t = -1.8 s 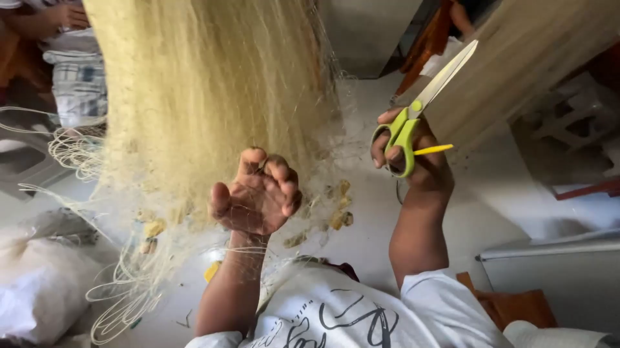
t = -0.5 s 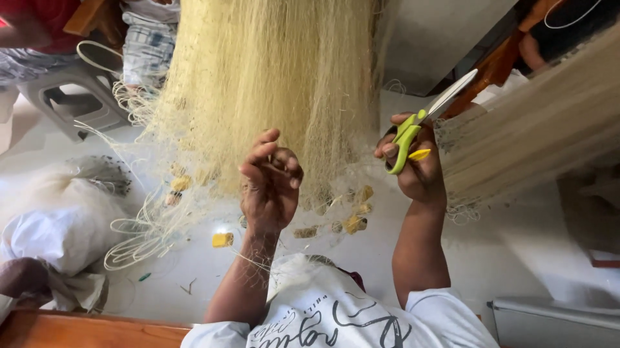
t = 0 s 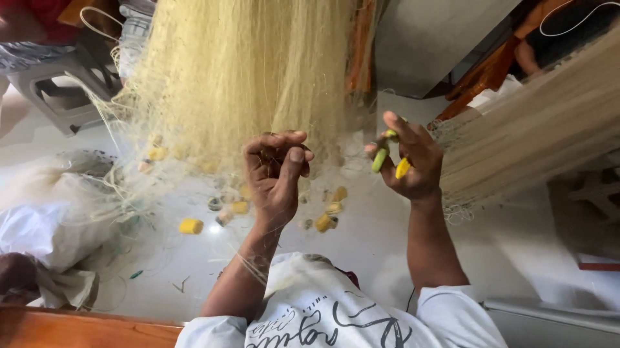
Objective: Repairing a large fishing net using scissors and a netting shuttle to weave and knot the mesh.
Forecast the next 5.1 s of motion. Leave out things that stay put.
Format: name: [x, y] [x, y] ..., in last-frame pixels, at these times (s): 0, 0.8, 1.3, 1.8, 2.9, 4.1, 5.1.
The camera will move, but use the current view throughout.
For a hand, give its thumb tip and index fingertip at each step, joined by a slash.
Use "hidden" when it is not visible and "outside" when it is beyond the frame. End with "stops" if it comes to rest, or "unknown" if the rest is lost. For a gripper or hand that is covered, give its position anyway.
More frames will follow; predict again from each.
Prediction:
green-handled scissors: [389, 137] [350, 138] [350, 140] [345, 138] [384, 116] [382, 167] [345, 160]
yellow netting shuttle: [403, 168] [377, 154] [378, 157] [372, 157] [398, 143] [395, 195] [384, 170]
pale yellow fishing net: [242, 97] [240, 103] [245, 109] [241, 108] [245, 108] [258, 119] [257, 107]
left hand: [294, 151]/[277, 143] [295, 161]/[280, 155] [297, 163]/[283, 155] [294, 159]/[279, 151] [279, 148]/[266, 139] [210, 178]/[242, 169] [254, 164]/[260, 172]
right hand: [369, 145]/[390, 114] [363, 136]/[354, 115] [362, 138]/[350, 116] [355, 137]/[345, 115] [364, 132]/[373, 100] [356, 175]/[369, 150] [374, 171]/[343, 141]

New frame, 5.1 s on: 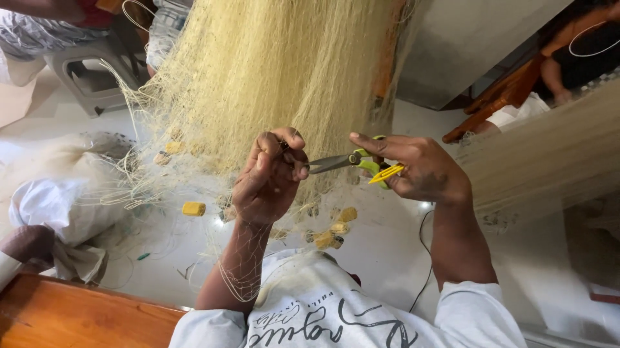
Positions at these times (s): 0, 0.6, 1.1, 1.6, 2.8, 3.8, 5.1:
green-handled scissors: [355, 159] [355, 159] [351, 166] [348, 166] [493, 145] [536, 153] [505, 140]
yellow netting shuttle: [392, 171] [393, 175] [388, 185] [387, 185] [470, 177] [505, 180] [482, 166]
pale yellow fishing net: [271, 97] [270, 103] [265, 109] [264, 109] [257, 94] [304, 90] [285, 85]
left hand: [263, 153]/[268, 161] [270, 156]/[276, 162] [264, 162]/[270, 169] [260, 162]/[267, 169] [291, 168]/[297, 169] [318, 151]/[325, 126] [329, 141]/[346, 126]
right hand: [382, 172]/[354, 139] [385, 175]/[356, 142] [384, 181]/[355, 147] [371, 179]/[351, 150] [428, 157]/[457, 137] [468, 150]/[502, 139] [438, 142]/[471, 126]

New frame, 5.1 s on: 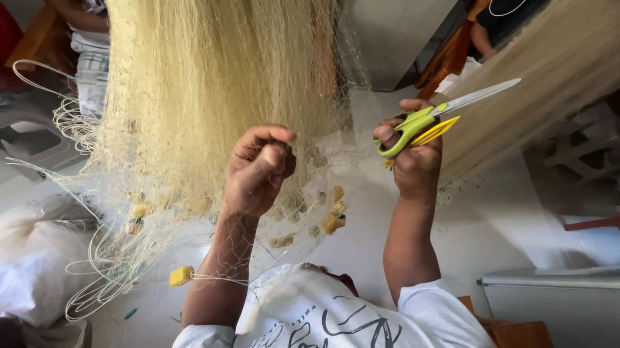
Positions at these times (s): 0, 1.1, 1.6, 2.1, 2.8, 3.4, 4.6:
green-handled scissors: [436, 111] [301, 195] [267, 176] [248, 162] [232, 169] [251, 185] [259, 179]
yellow netting shuttle: [423, 139] [335, 226] [308, 211] [349, 177] [425, 223] [392, 322] [348, 101]
pale yellow fishing net: [218, 106] [209, 107] [210, 106] [200, 102] [191, 106] [180, 107] [221, 110]
left hand: [275, 150]/[290, 132] [293, 221]/[282, 157] [234, 156]/[253, 150] [215, 136]/[233, 139] [183, 145]/[209, 157] [221, 168]/[241, 153] [270, 152]/[243, 152]
right hand: [380, 126]/[405, 105] [325, 213]/[322, 186] [288, 203]/[284, 172] [313, 179]/[294, 157] [401, 217]/[381, 235] [348, 330]/[322, 317] [303, 103]/[308, 99]

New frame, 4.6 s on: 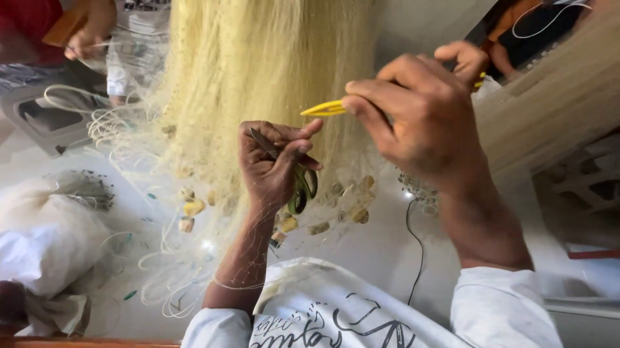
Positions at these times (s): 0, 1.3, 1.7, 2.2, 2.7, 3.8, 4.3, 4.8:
green-handled scissors: [289, 166] [291, 179] [285, 171] [291, 162] [299, 162] [289, 178] [295, 181] [292, 176]
yellow netting shuttle: [387, 98] [309, 282] [363, 130] [315, 153] [358, 201] [329, 229] [398, 223] [335, 212]
pale yellow fishing net: [262, 97] [255, 101] [243, 95] [245, 98] [261, 97] [260, 104] [259, 104] [256, 100]
left hand: [302, 142]/[276, 139] [288, 169]/[282, 151] [288, 156]/[274, 144] [284, 138]/[276, 130] [300, 131]/[289, 130] [287, 143]/[273, 146] [291, 155]/[281, 155] [276, 143]/[282, 145]
right hand: [344, 95]/[349, 92] [319, 292]/[315, 285] [335, 139]/[325, 124] [307, 158]/[298, 150] [366, 250]/[357, 250] [303, 231]/[288, 221] [357, 217]/[350, 207] [326, 255]/[316, 197]

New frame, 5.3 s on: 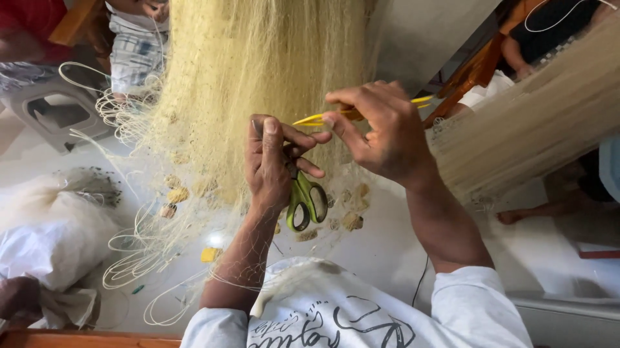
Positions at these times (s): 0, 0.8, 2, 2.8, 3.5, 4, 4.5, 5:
green-handled scissors: [294, 172] [313, 166] [311, 182] [306, 165] [439, 156] [304, 235] [424, 138] [302, 172]
yellow netting shuttle: [358, 113] [498, 111] [316, 147] [315, 129] [246, 134] [260, 118] [266, 149] [290, 132]
pale yellow fishing net: [257, 97] [269, 101] [257, 105] [260, 95] [258, 90] [243, 109] [227, 107] [237, 104]
left hand: [270, 126]/[287, 129] [301, 134]/[308, 130] [294, 157]/[299, 146] [263, 130]/[280, 127] [177, 114]/[204, 114] [217, 89]/[232, 94] [198, 142]/[226, 137] [239, 136]/[255, 133]
right hand: [326, 117]/[330, 103] [511, 129]/[519, 96] [320, 155]/[324, 141] [319, 192]/[321, 162] [413, 181]/[435, 150] [332, 240]/[320, 220] [403, 169]/[437, 145] [312, 196]/[319, 172]

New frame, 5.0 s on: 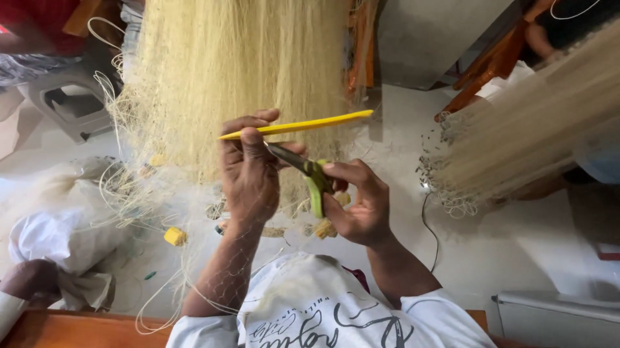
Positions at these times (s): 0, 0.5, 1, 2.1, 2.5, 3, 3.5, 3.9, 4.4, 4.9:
green-handled scissors: [309, 167] [264, 158] [268, 155] [283, 159] [278, 159] [361, 157] [393, 102] [338, 123] [307, 150] [338, 154]
yellow netting shuttle: [296, 126] [292, 138] [311, 124] [481, 210] [328, 200] [421, 181] [430, 162] [386, 178] [454, 158] [386, 69]
pale yellow fishing net: [242, 97] [242, 87] [237, 84] [231, 87] [232, 86] [238, 90] [244, 86] [235, 86] [239, 81] [236, 88]
left hand: [244, 130]/[261, 127] [222, 129]/[251, 126] [224, 120]/[257, 105] [219, 148]/[267, 123] [214, 154]/[260, 121] [258, 146]/[252, 110] [282, 138]/[279, 114] [334, 150]/[329, 117] [306, 166]/[303, 131] [330, 161]/[332, 145]
right hand: [319, 191]/[326, 167] [302, 188]/[291, 178] [322, 134]/[320, 123] [476, 218]/[500, 189] [298, 208]/[311, 171] [401, 156]/[383, 143] [418, 139]/[404, 134] [378, 155]/[362, 144] [468, 137]/[443, 128] [389, 73]/[362, 80]

